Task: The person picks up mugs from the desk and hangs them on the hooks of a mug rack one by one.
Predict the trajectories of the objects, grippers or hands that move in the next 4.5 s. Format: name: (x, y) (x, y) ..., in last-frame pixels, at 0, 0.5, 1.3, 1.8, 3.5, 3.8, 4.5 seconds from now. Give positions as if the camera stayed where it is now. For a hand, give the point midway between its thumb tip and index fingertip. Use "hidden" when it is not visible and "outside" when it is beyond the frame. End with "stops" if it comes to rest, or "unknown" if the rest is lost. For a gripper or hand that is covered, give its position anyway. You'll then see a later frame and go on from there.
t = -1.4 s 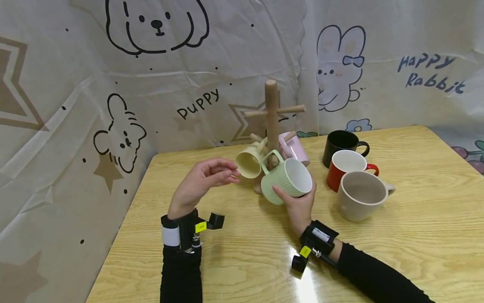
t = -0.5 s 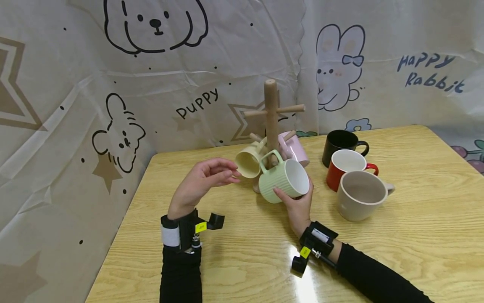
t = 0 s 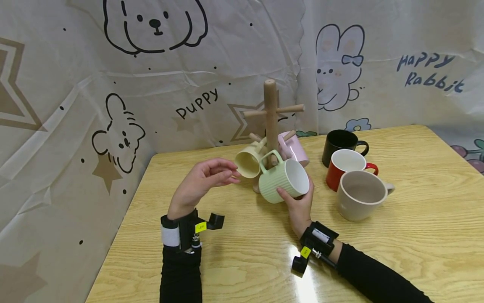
left hand: (230, 170) (230, 170) (218, 167) (222, 178) (236, 189) stops
right hand: (285, 178) (295, 174) (364, 134) (334, 147) unknown

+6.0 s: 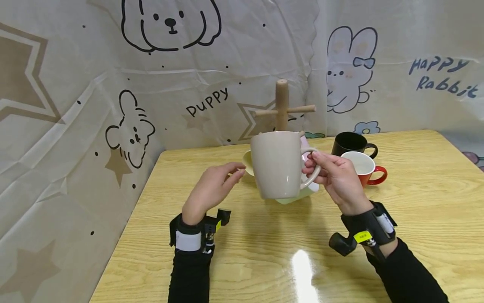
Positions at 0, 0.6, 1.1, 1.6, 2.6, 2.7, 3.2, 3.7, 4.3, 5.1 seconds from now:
large beige mug: (278, 164) (269, 174) (268, 176) (268, 174) (237, 134) (240, 136) (253, 138) (257, 138) stops
left hand: (241, 168) (257, 159) (260, 159) (258, 158) (222, 126) (225, 127) (238, 129) (241, 132) stops
right hand: (303, 156) (296, 161) (294, 161) (301, 156) (321, 150) (320, 150) (318, 151) (313, 153) stops

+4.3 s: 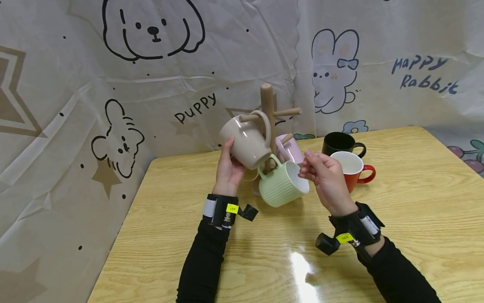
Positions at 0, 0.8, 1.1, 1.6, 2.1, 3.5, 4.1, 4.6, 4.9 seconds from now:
light green ribbed mug: (283, 183) (283, 183) (283, 183) (283, 183) (283, 183) (283, 183) (266, 181) (253, 180) (254, 181)
large beige mug: (246, 141) (248, 141) (248, 142) (248, 141) (248, 141) (248, 141) (248, 131) stops
left hand: (230, 136) (230, 139) (226, 140) (196, 149) (204, 161) (209, 176) stops
right hand: (298, 156) (296, 156) (300, 154) (323, 143) (330, 138) (284, 120) (275, 123) (266, 125) (265, 129)

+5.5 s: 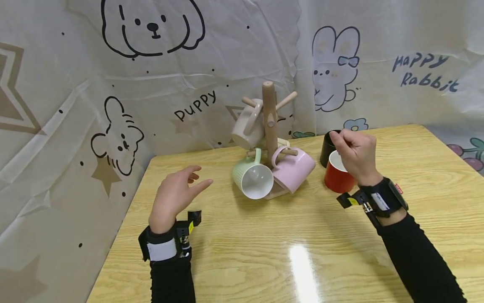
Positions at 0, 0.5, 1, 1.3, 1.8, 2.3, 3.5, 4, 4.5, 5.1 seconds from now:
red mug with white interior: (340, 174) (340, 174) (340, 174) (340, 174) (343, 171) (343, 176) (297, 174) (272, 183) (265, 173) (263, 177)
right hand: (327, 143) (327, 154) (341, 152) (354, 160) (355, 171) (358, 172) (313, 162) (290, 168) (285, 168) (284, 167)

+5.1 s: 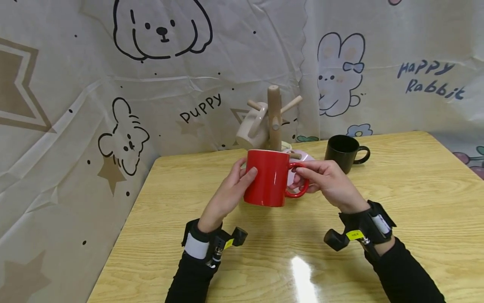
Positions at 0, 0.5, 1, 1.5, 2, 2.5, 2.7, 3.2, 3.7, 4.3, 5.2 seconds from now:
red mug with white interior: (267, 178) (265, 182) (265, 181) (260, 166) (255, 151) (258, 149) (260, 148) (266, 149) (269, 148) stops
left hand: (249, 164) (261, 170) (263, 169) (255, 158) (248, 145) (250, 141) (251, 140) (257, 143) (261, 145) (261, 146) (209, 149)
right hand: (288, 170) (285, 170) (285, 169) (321, 144) (328, 141) (325, 143) (323, 144) (318, 146) (311, 150) (303, 156) (306, 155)

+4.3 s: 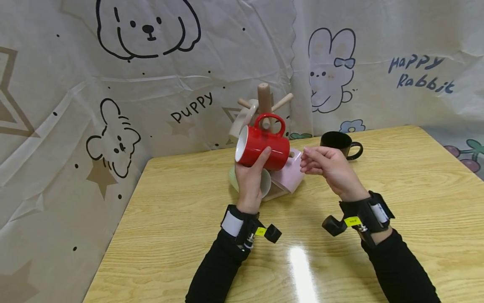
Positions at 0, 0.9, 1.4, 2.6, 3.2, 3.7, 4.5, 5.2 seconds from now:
light green ribbed mug: (262, 183) (262, 183) (262, 183) (262, 183) (246, 177) (240, 164) hidden hidden
large beige mug: (240, 121) (240, 121) (240, 121) (240, 121) (243, 119) (275, 104) (306, 121) (308, 128)
red mug with white interior: (262, 148) (263, 148) (263, 148) (263, 148) (262, 147) (255, 141) (246, 130) (245, 129)
left hand: (252, 145) (200, 149) (195, 154) (208, 174) (211, 174) stops
right hand: (295, 155) (297, 153) (308, 146) (278, 104) (279, 109) (288, 117) (271, 123) (265, 124)

